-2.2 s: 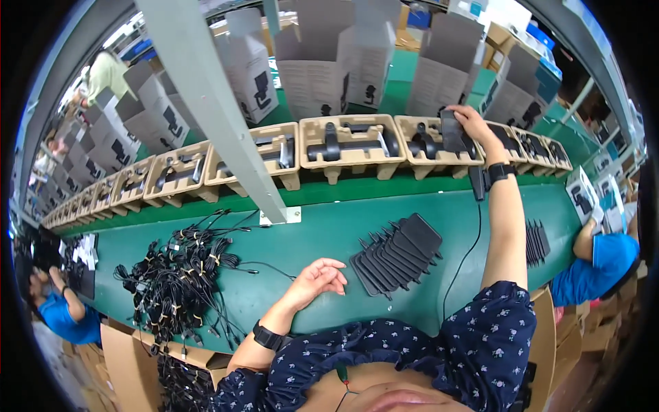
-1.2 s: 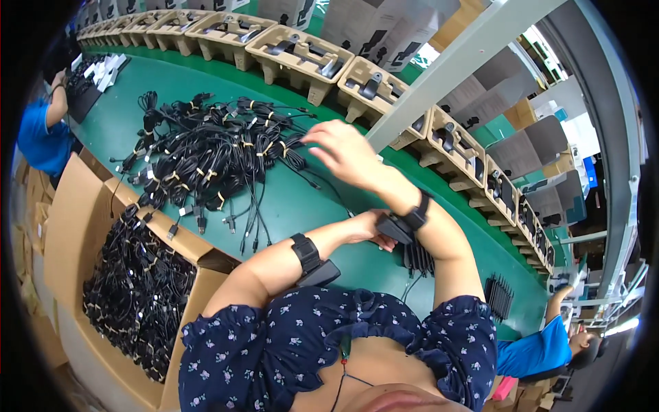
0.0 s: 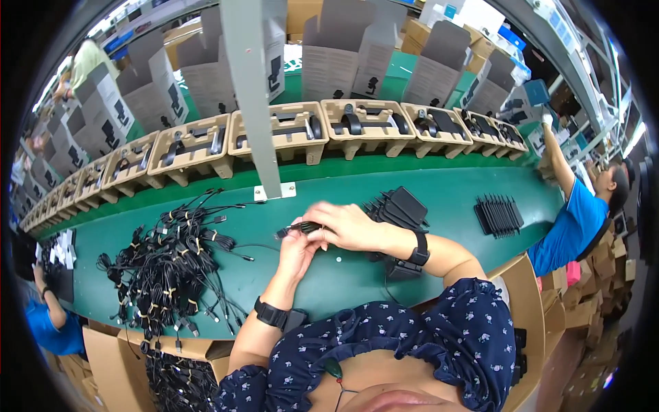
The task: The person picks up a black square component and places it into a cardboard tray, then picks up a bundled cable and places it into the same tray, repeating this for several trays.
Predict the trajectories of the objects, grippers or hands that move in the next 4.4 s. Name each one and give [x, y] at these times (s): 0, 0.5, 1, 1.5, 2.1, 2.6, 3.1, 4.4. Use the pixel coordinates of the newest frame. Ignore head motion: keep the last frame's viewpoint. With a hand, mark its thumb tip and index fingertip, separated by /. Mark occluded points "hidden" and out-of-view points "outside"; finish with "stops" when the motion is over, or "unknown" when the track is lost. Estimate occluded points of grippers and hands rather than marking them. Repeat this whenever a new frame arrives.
black square plate: [408, 204] [408, 204] [408, 204] [408, 204] [408, 204] [395, 195] [405, 169] [395, 116]
bundled black cable: [305, 228] [435, 109] hidden hidden hidden hidden hidden hidden
right hand: [315, 235]/[310, 217] [433, 113]/[436, 105] [412, 106]/[419, 109] [418, 113]/[425, 110] [414, 111]/[420, 106] [391, 211]/[405, 190] [400, 158]/[405, 157] [323, 150]/[319, 144]

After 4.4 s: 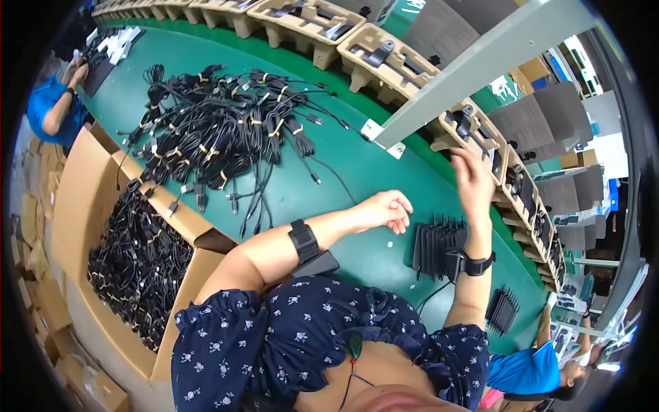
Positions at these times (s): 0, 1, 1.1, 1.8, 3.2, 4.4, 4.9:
bundled black cable: [299, 138] [359, 137] [368, 137] [439, 180] [533, 184] hidden hidden
left hand: [406, 212]/[409, 210] [414, 213]/[418, 211] [413, 213]/[418, 211] [415, 248]/[421, 246] [384, 203]/[392, 187] [387, 204]/[396, 196] [390, 203]/[397, 197]
right hand: [460, 159]/[461, 151] [366, 148]/[366, 132] [375, 149]/[375, 132] [454, 176]/[436, 179] [533, 186]/[538, 186] [522, 178]/[528, 178] [477, 243]/[475, 210]

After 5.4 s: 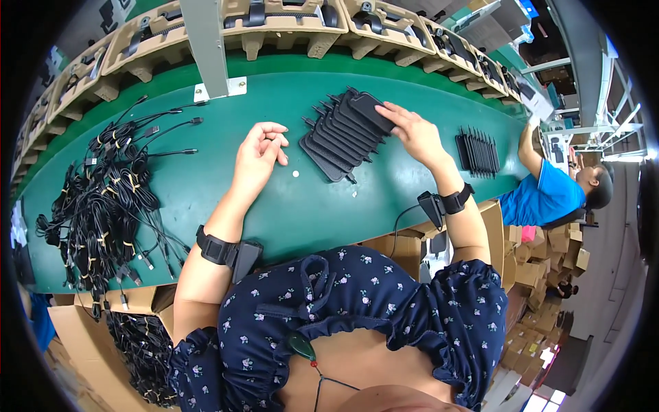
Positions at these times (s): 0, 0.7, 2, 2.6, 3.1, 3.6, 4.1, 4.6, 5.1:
black square plate: [371, 111] [435, 24] [437, 35] stops
bundled black cable: hidden hidden [155, 171] [206, 83] [278, 129] [403, 25] [415, 25] hidden hidden
left hand: [282, 139]/[285, 130] [280, 144]/[282, 135] [321, 123]/[314, 94] [312, 130]/[302, 105] [278, 123]/[284, 116] [285, 135]/[287, 125] [280, 139]/[281, 130] [279, 139]/[282, 130] unknown
right hand: [401, 127]/[386, 108] [448, 9]/[446, 3] [167, 164]/[151, 148] [215, 98]/[209, 90] [289, 137]/[274, 116] [403, 34]/[413, 28] [415, 21]/[428, 26] [401, 18]/[411, 23] [408, 27]/[411, 25]

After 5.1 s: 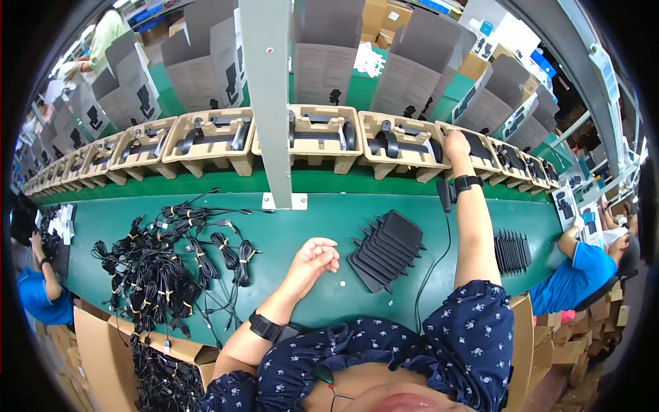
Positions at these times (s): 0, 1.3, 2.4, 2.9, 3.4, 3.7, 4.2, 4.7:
black square plate: [403, 230] [397, 229] [444, 127] [444, 135] [449, 144] stops
bundled black cable: [244, 263] [244, 263] [244, 263] [244, 263] [244, 263] [248, 270] [293, 197] [334, 225]
right hand: [448, 135]/[450, 133] [402, 241]/[413, 213] [451, 134]/[456, 129] [453, 140]/[461, 131] [277, 256]/[255, 251] [260, 275]/[246, 265] [292, 195]/[290, 190] [334, 224]/[330, 217]

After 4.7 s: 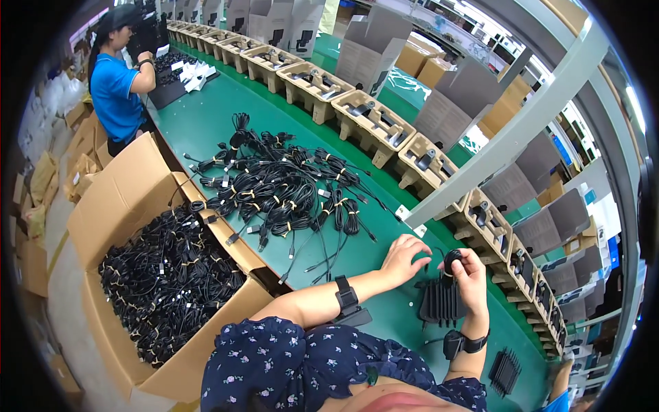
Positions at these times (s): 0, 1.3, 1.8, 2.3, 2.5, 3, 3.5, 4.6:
black square plate: [461, 297] [461, 297] [461, 297] [461, 297] [461, 297] [461, 297] [455, 286] [524, 258]
bundled black cable: [452, 262] [461, 272] hidden hidden hidden hidden hidden hidden
left hand: [427, 259]/[428, 248] [430, 270]/[432, 277] [421, 259]/[425, 264] [416, 259]/[421, 263] [418, 261]/[422, 264] [421, 261]/[424, 263] [420, 263]/[423, 263] [426, 272]/[429, 272]
right hand: [453, 261]/[452, 256] [467, 283]/[472, 272] [527, 254]/[530, 262] [521, 254]/[525, 258] [522, 260]/[526, 263] [506, 272]/[512, 262] [459, 308]/[456, 281] [529, 269]/[531, 261]

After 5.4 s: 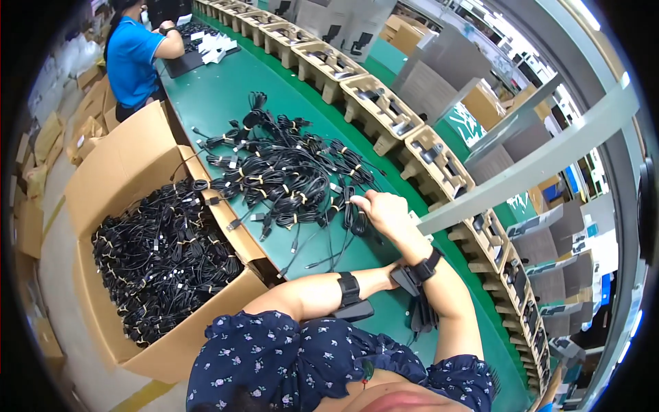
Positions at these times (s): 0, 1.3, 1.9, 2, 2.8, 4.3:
bundled black cable: [351, 211] [414, 267] [523, 275] [524, 274] hidden hidden
left hand: [430, 263]/[433, 265] [424, 275]/[425, 273] [418, 278]/[420, 272] [418, 277]/[420, 272] [424, 282]/[427, 279] [426, 279]/[429, 276]
right hand: [354, 204]/[373, 206] [425, 276]/[428, 262] [523, 276]/[526, 277] [524, 275]/[526, 277] [522, 270]/[523, 277] [440, 314]/[469, 296]

